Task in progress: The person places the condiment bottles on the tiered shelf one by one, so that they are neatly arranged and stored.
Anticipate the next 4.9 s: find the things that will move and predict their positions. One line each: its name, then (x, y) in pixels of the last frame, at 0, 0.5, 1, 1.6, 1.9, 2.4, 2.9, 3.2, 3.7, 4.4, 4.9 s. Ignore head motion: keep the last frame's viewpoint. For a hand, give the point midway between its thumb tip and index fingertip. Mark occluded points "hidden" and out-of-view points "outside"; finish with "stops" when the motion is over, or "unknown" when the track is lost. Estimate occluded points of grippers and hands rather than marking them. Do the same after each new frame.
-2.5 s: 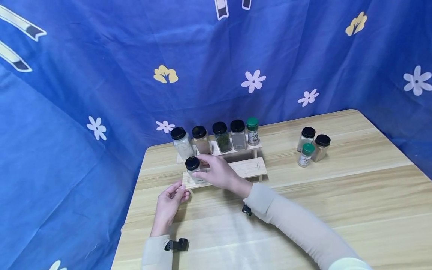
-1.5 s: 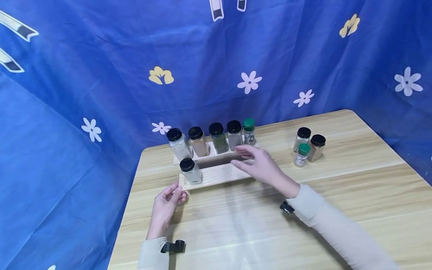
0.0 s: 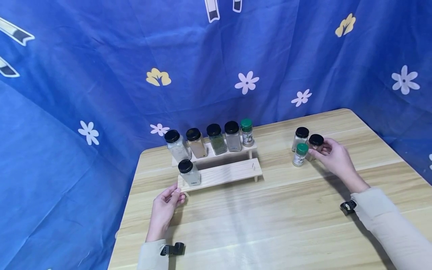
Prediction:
black-lidded jar of brown spice: (314, 147) (319, 143) (321, 131) (281, 145) (261, 154) (230, 164) (212, 168) (207, 169) stops
right hand: (304, 148) (309, 142) (310, 131) (271, 144) (250, 152) (219, 161) (198, 166) (193, 169) (197, 166) (248, 150) (286, 143)

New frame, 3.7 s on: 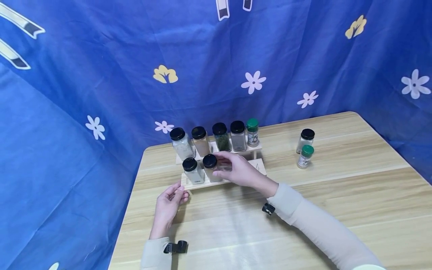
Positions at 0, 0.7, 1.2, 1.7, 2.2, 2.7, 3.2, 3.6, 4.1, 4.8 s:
small green-capped spice bottle: (305, 157) (305, 157) (305, 157) (307, 156) (304, 157) (280, 152) (242, 161) (232, 162) stops
right hand: (201, 164) (254, 150) (292, 144) (295, 153) (294, 154) (268, 152) (229, 161) (219, 164) (218, 165) (247, 148)

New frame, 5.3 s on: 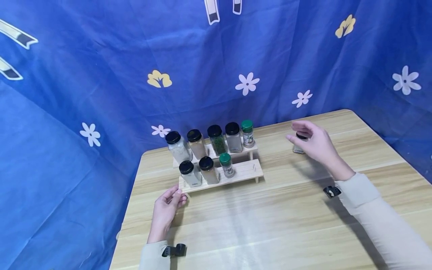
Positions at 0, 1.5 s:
right hand: (278, 130) (287, 141)

